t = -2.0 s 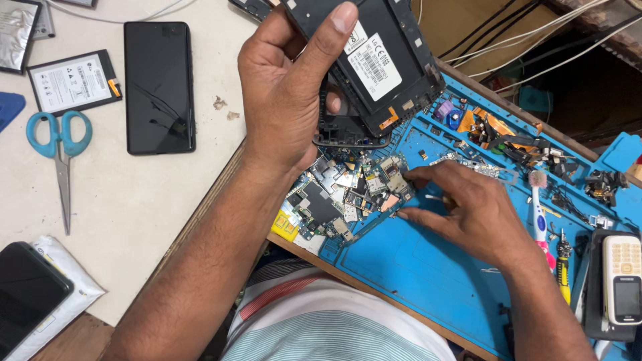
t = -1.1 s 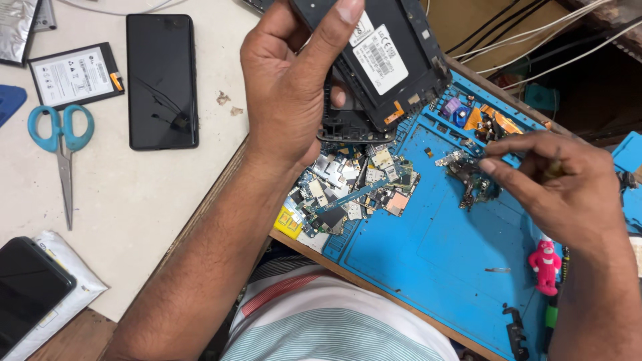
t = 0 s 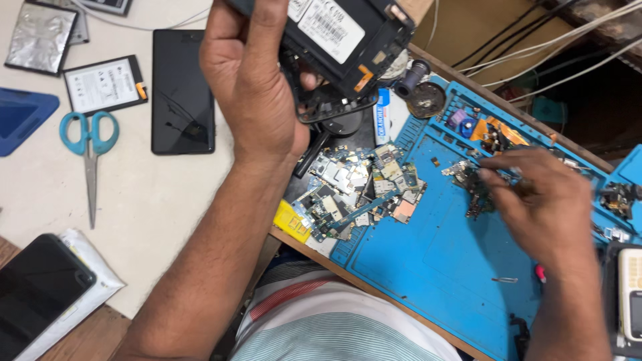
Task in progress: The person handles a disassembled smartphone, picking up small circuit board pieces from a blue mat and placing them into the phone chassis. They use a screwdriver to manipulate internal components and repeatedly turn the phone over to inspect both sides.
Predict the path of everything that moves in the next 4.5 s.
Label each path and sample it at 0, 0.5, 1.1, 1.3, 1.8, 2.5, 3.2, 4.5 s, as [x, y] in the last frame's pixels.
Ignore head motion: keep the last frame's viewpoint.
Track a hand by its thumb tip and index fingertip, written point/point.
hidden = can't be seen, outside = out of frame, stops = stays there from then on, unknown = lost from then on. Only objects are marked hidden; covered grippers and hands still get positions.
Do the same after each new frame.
black phone chassis with white label: [319, 22] [328, 26] [335, 29] [337, 28] [338, 32] [345, 35] stops
black plastic phone frame: [323, 94] [325, 99] [338, 99] [338, 102] stops
small yellow-handled screwdriver: hidden hidden outside [544, 202] [539, 167] [523, 195] [551, 204] [556, 205]
narrow circuit board with gold patches: hidden hidden hidden hidden [479, 159] [450, 133] stops
left hand: outside/[283, 23] outside/[290, 7] outside/[313, 22] [299, 2]/[307, 33] [295, 4]/[305, 26] [302, 5]/[308, 34] [306, 4]/[315, 32] [304, 1]/[313, 27]
right hand: [484, 173]/[488, 159] [482, 168]/[489, 155] [629, 189]/outside [502, 222]/[532, 183] [504, 162]/[507, 149] [483, 197]/[495, 188] [530, 197]/[525, 182] [501, 213]/[508, 197]

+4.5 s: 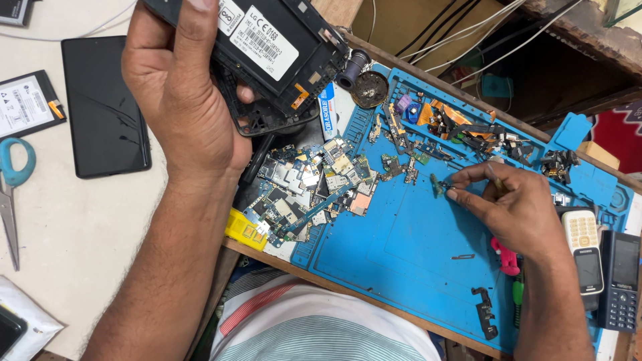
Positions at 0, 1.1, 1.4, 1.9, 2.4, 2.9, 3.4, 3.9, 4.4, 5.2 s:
black phone chassis with white label: [252, 34] [250, 37] [250, 39] [250, 37] [256, 40] [253, 44] [252, 42] [255, 46] [261, 43] [261, 42]
small yellow-handled screwdriver: [499, 183] [426, 138] [466, 129] [505, 149] [477, 170] [489, 159] [446, 121] [425, 171] [522, 188] [505, 195]
narrow circuit board with gold patches: [394, 124] [394, 124] [411, 135] [437, 153] [437, 164] [418, 154] [399, 143] stops
left hand: [196, 2]/[218, 30] [198, 10]/[220, 24] [193, 9]/[215, 39] [193, 4]/[216, 35] [200, 10]/[221, 37] [195, 16]/[216, 44] [196, 13]/[216, 36] [198, 23]/[220, 38] [202, 15]/[221, 39] [201, 12]/[216, 44]
right hand: [451, 196]/[456, 180] [399, 150]/[417, 131] [426, 140]/[431, 133] [462, 157]/[461, 147] [447, 178]/[464, 159] [454, 177]/[457, 162] [410, 143]/[416, 116] [402, 190]/[402, 167] [474, 198]/[468, 186] [448, 206]/[450, 177]

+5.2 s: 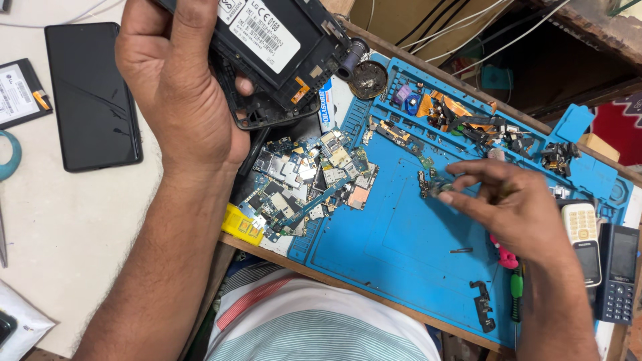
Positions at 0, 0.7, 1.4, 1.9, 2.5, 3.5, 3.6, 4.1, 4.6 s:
black phone chassis with white label: [255, 27] [254, 28] [264, 44] [265, 43] [262, 42] [262, 44] [258, 40] [256, 37] [247, 28]
small yellow-handled screwdriver: [502, 189] [479, 187] [485, 168] [433, 134] [495, 181] [460, 139] [411, 141] [512, 152] [449, 153]
narrow circuit board with gold patches: [395, 133] [395, 133] [395, 133] [394, 136] [456, 176] hidden hidden [453, 182] [453, 182]
small green circuit board: [436, 185] [433, 187] [431, 171] hidden hidden hidden hidden hidden hidden
left hand: outside/[208, 29] outside/[212, 28] [200, 11]/[219, 40] [199, 10]/[218, 37] [202, 8]/[219, 37] [196, 10]/[218, 35] [197, 10]/[217, 27] [191, 3]/[213, 29] outside/[212, 23]
right hand: [444, 199]/[447, 171] [432, 203]/[442, 188] [438, 186]/[443, 173] [401, 156]/[420, 131] [448, 192]/[464, 167] [423, 152]/[427, 125] [396, 148]/[404, 128] [469, 156]/[476, 141] [424, 164]/[431, 146]

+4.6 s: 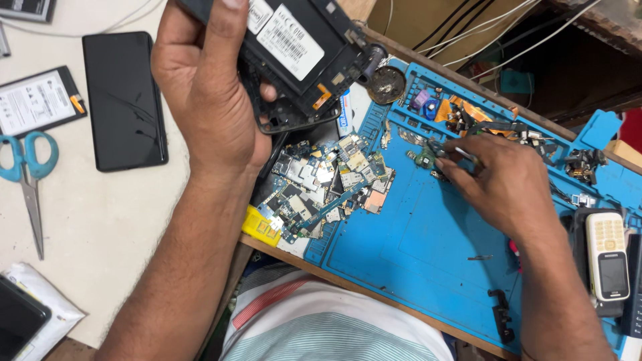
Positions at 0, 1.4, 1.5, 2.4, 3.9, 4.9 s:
black phone chassis with white label: [280, 33] [288, 43] [292, 41] [288, 41] [286, 41] [282, 43]
small yellow-handled screwdriver: [467, 156] [541, 175] [526, 175] [431, 143] [473, 134] [471, 123]
left hand: [230, 2]/[247, 28] [233, 12]/[251, 31] [241, 8]/[257, 35] [237, 12]/[254, 33] stops
right hand: [442, 166]/[450, 149] [493, 191]/[499, 177] [472, 177]/[486, 162] [420, 150]/[414, 129] [432, 138]/[432, 137] [429, 130]/[426, 116]

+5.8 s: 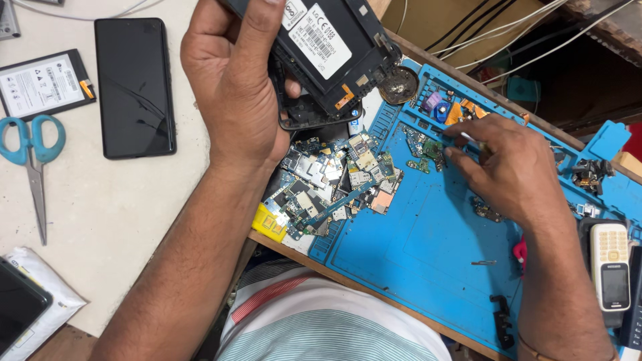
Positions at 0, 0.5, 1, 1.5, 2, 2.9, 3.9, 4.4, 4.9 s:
small yellow-handled screwdriver: [475, 143] [460, 146] [474, 155] [567, 208] [547, 190] [512, 177] [420, 142] [482, 122] [522, 188]
narrow circuit board with gold patches: [483, 189] [483, 189] [483, 189] [483, 189] [479, 179] [455, 171] stops
left hand: [266, 4]/[280, 28] [266, 1]/[277, 31] [263, 1]/[278, 29] outside/[274, 27] outside/[276, 21] outside/[279, 16] outside/[279, 17] outside/[276, 15] outside/[277, 19]
right hand: [448, 155]/[451, 130] [432, 156]/[432, 140] [437, 169]/[445, 155] [520, 207]/[528, 188] [494, 193]/[506, 175] [474, 158]/[483, 150] [401, 145]/[413, 127] [439, 131]/[449, 114] [482, 190]/[483, 175]

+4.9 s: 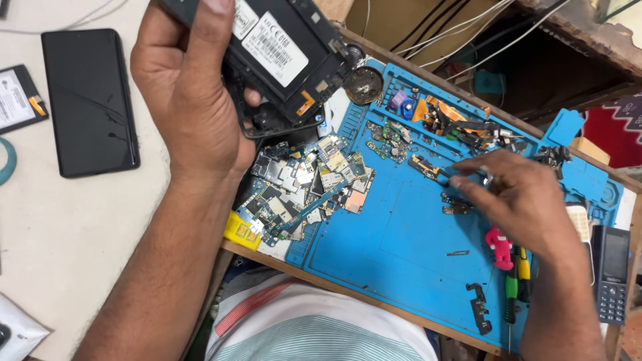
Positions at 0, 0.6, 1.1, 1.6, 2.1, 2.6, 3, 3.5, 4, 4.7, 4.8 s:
black phone chassis with white label: [263, 38] [264, 42] [267, 42] [265, 45] [274, 45] [269, 45] [258, 47] [411, 162] [490, 217] [486, 210] [483, 210]
black plastic phone frame: [267, 113] [271, 116] [273, 116] [267, 119] [276, 116] [273, 120] [262, 121] [368, 191] [454, 212] stops
small yellow-handled screwdriver: [494, 180] [500, 189] [475, 190] [502, 183] [522, 189] [497, 212] [480, 137] [522, 221] [540, 282] [530, 285] [525, 284]
narrow circuit board with gold patches: [425, 167] [433, 178] [437, 177] [431, 162] [389, 141] [389, 141] hidden hidden hidden hidden hidden
small dark circuit board: [456, 205] [456, 205] [456, 205] [456, 205] [456, 205] [457, 211] [421, 163] hidden hidden hidden hidden
left hand: [214, 6]/[231, 34] [218, 3]/[235, 30] [223, 6]/[241, 37] [217, 9]/[236, 31] [224, 14]/[238, 46] [223, 6]/[237, 37] [211, 11]/[231, 29] [404, 150]/[407, 139] [431, 206]/[444, 189] [462, 244]/[471, 208] [466, 258]/[469, 212]
right hand: [456, 185]/[456, 170] [470, 190]/[466, 177] [450, 192]/[461, 178] [450, 178]/[455, 163] [479, 197]/[477, 178] [455, 223]/[463, 209] [435, 139]/[440, 120] [475, 209]/[473, 177] [507, 252]/[514, 235] [502, 260]/[502, 228] [492, 262]/[495, 227]

